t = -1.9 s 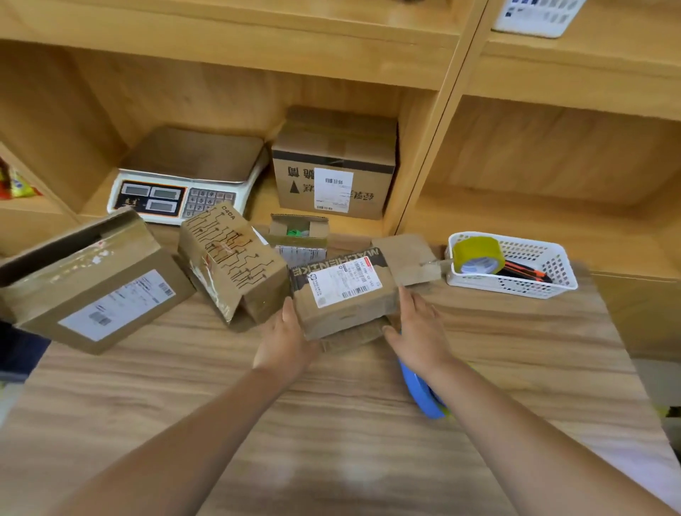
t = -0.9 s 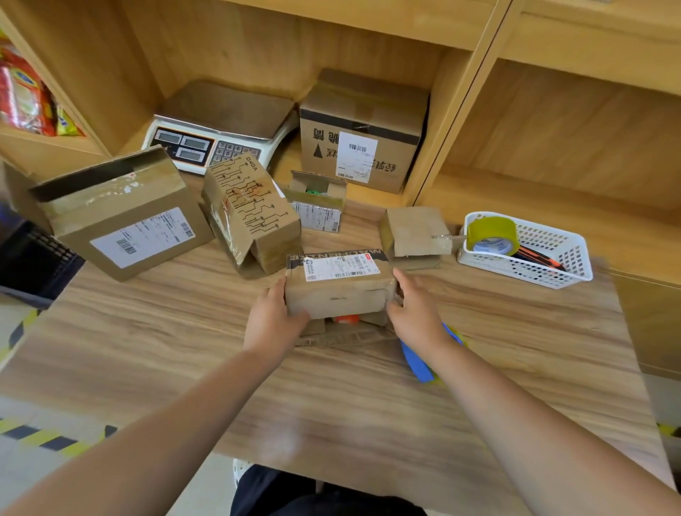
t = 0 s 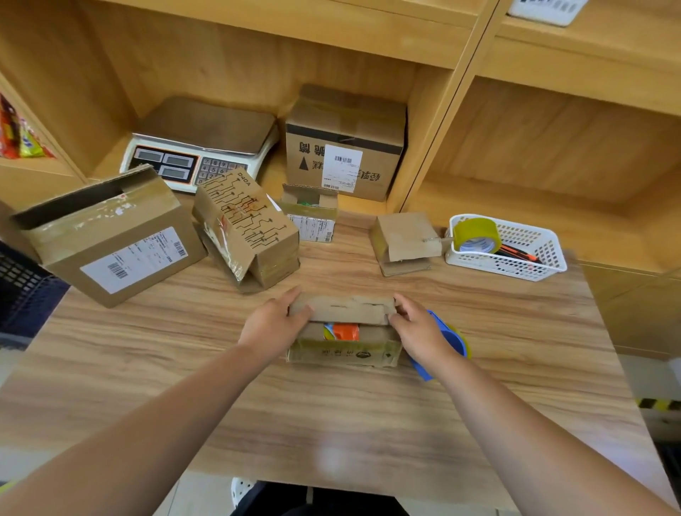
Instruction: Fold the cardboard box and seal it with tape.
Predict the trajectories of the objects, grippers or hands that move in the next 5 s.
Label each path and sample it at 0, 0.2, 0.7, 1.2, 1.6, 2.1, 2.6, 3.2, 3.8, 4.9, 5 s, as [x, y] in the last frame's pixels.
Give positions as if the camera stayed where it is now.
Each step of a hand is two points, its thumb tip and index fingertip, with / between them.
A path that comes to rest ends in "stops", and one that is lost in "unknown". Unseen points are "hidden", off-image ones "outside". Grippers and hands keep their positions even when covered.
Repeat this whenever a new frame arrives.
small Machenike cardboard box: [346, 331] [345, 328] [345, 328] [355, 327] [358, 326] [355, 336] [356, 338] [348, 348] [342, 356] stops
left hand: [311, 300]/[298, 278] [325, 314]/[300, 280] [321, 307]/[301, 281] [340, 308]/[323, 272] [347, 316]/[326, 283] [354, 326]/[326, 293] [352, 322]/[329, 304] [343, 344]/[313, 330] [338, 349]/[312, 331] [360, 403]/[352, 323] [353, 395]/[348, 319]
right hand: [387, 313]/[387, 293] [388, 315]/[386, 294] [395, 314]/[394, 301] [374, 329]/[401, 285] [372, 331]/[398, 285] [368, 333]/[390, 282] [368, 325]/[390, 285] [356, 316]/[369, 326] [356, 320]/[363, 315] [373, 339]/[380, 345] [378, 336]/[379, 350]

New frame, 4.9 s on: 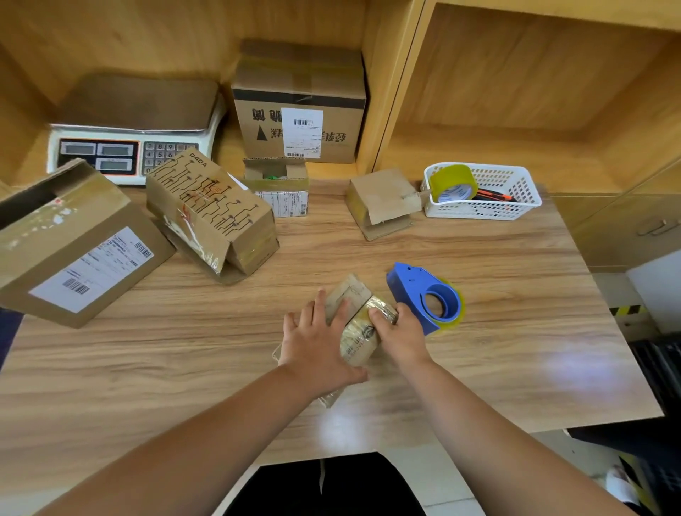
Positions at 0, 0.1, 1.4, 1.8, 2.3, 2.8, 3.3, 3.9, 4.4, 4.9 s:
small Machenike cardboard box: [349, 332] [347, 330] [309, 317] [310, 321] [300, 325] [292, 326] [293, 326] [299, 324] [320, 321] [340, 320]
left hand: [370, 371]/[347, 295] [362, 364]/[343, 291] [275, 299]/[291, 306] [268, 326]/[285, 327] [292, 291]/[283, 309] [277, 285]/[271, 296] [256, 278]/[257, 287] [255, 260]/[263, 289] [291, 280]/[277, 278] [329, 297]/[324, 313]
right hand: [371, 306]/[378, 311] [375, 303]/[379, 316] [350, 328]/[333, 301] [313, 333]/[336, 318] [301, 332]/[326, 319] [292, 335]/[317, 323] [295, 334]/[321, 322] [306, 333]/[328, 319] [338, 332]/[348, 319] [377, 299]/[366, 292]

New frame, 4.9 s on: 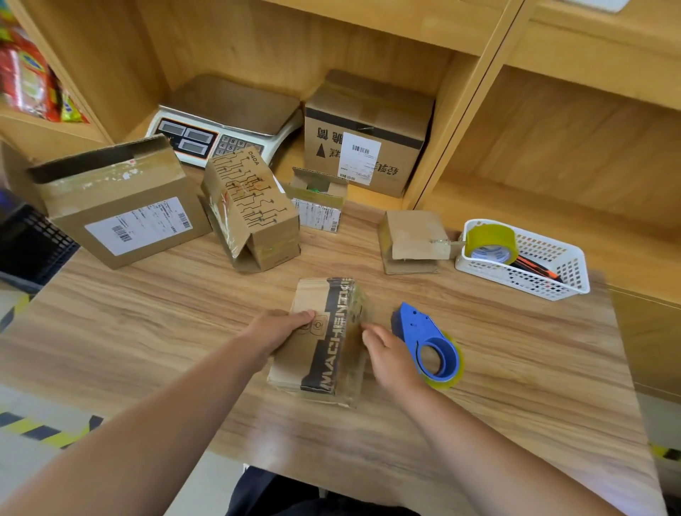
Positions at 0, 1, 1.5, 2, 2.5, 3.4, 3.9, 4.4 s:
small Machenike cardboard box: [320, 338] [331, 320] [338, 331] [349, 342] [351, 338] [324, 342] [328, 343] [330, 349]
left hand: [316, 311]/[309, 326] [339, 328]/[340, 289] [333, 320]/[321, 277] [355, 345]/[321, 326] [358, 351]/[326, 310] [318, 342]/[308, 270] [319, 312]/[298, 265] [373, 340]/[367, 271]
right hand: [363, 329]/[358, 320] [375, 338]/[394, 316] [388, 350]/[399, 329] [366, 337]/[382, 310] [350, 349]/[382, 320] [410, 367]/[425, 349] [449, 360]/[444, 346] [468, 383]/[449, 363]

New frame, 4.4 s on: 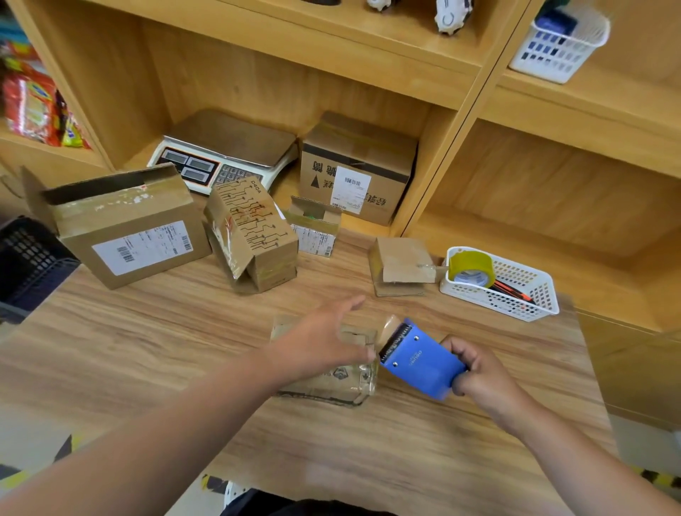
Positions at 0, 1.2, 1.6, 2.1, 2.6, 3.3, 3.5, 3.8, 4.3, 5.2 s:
blue tape dispenser: [422, 360] [382, 334] [384, 331] [416, 341] [430, 333] [412, 308] [406, 296] [407, 295] [431, 309] [448, 348]
strip of clear tape: hidden hidden [337, 315] [327, 312] [338, 316] [364, 285] [377, 279] [380, 283] [393, 298] [424, 284]
left hand: [375, 350]/[367, 289] [337, 312]/[335, 316] [329, 307]/[331, 310] [282, 298]/[280, 299] [286, 302]/[288, 306] [337, 265]/[340, 284] [368, 281]/[361, 296] [379, 277]/[369, 294] [387, 278]/[379, 288] [399, 255]/[396, 254]
right hand: [458, 389]/[441, 371] [381, 386]/[394, 326] [400, 367]/[405, 334] [436, 375]/[437, 345] [454, 363]/[454, 336] [419, 325]/[432, 299] [413, 315]/[431, 293] [408, 316]/[430, 294] [423, 327]/[450, 316] [420, 315]/[417, 290]

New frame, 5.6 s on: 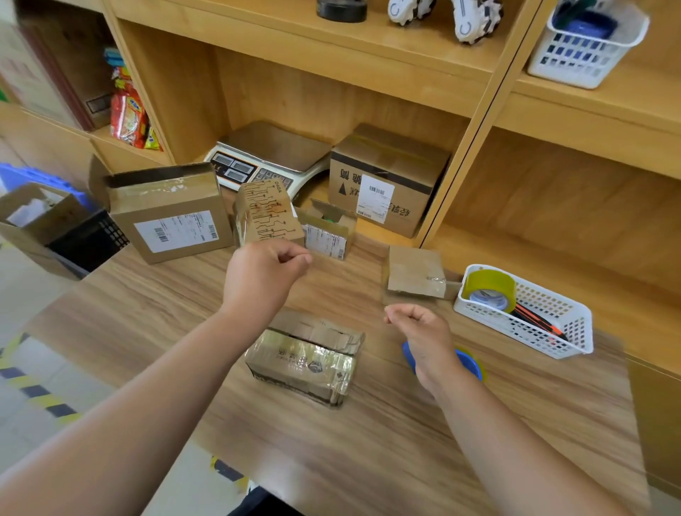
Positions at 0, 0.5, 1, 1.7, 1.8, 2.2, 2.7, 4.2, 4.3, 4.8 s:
strip of clear tape: [347, 289] [312, 320] [311, 323] [311, 326] [311, 327] [312, 329] [310, 331] hidden hidden hidden
left hand: [305, 254]/[311, 257] [267, 296]/[273, 301] [271, 298]/[272, 306] [272, 302]/[272, 307] [271, 304]/[271, 309] [270, 307]/[269, 307] [271, 306]/[271, 304] [313, 363]/[329, 321] [312, 349]/[318, 314] [289, 332]/[288, 309]
right hand: [388, 311]/[387, 314] [355, 326]/[358, 324] [348, 329]/[353, 328] [349, 333]/[353, 329] [349, 333]/[354, 329] [351, 331]/[360, 326] [349, 333]/[362, 325] [350, 328]/[366, 319] [350, 328]/[365, 319] [322, 326]/[337, 305]

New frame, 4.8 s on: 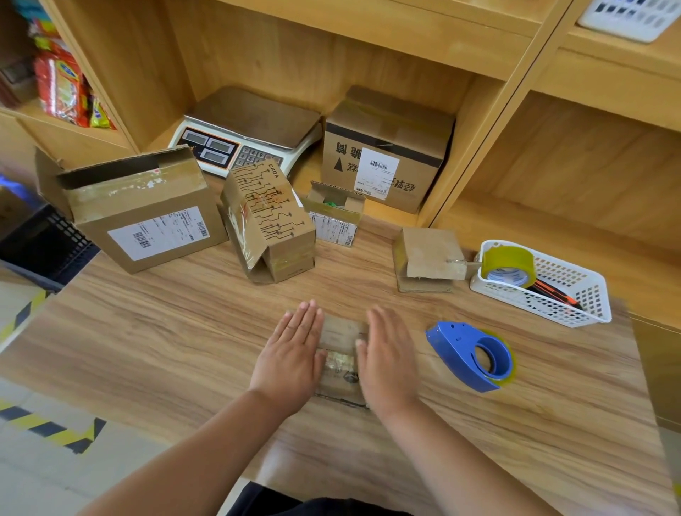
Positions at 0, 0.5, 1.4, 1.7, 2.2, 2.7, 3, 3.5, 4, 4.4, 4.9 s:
left hand: [321, 344]/[312, 316] [320, 347]/[312, 314] [335, 351]/[342, 321] [340, 349]/[338, 320] [343, 334]/[320, 301] [329, 323]/[318, 303] [311, 312]/[318, 307] [297, 305]/[309, 312] [272, 292]/[292, 291] [295, 302]/[307, 304] [303, 305]/[304, 293]
right hand: [357, 335]/[370, 308] [326, 366]/[348, 337] [343, 352]/[374, 316] [342, 353]/[364, 313] [344, 358]/[380, 319] [364, 341]/[371, 324] [375, 342]/[367, 326] [383, 331]/[368, 327] [410, 335]/[388, 331] [390, 326]/[375, 334] [398, 319]/[382, 325]

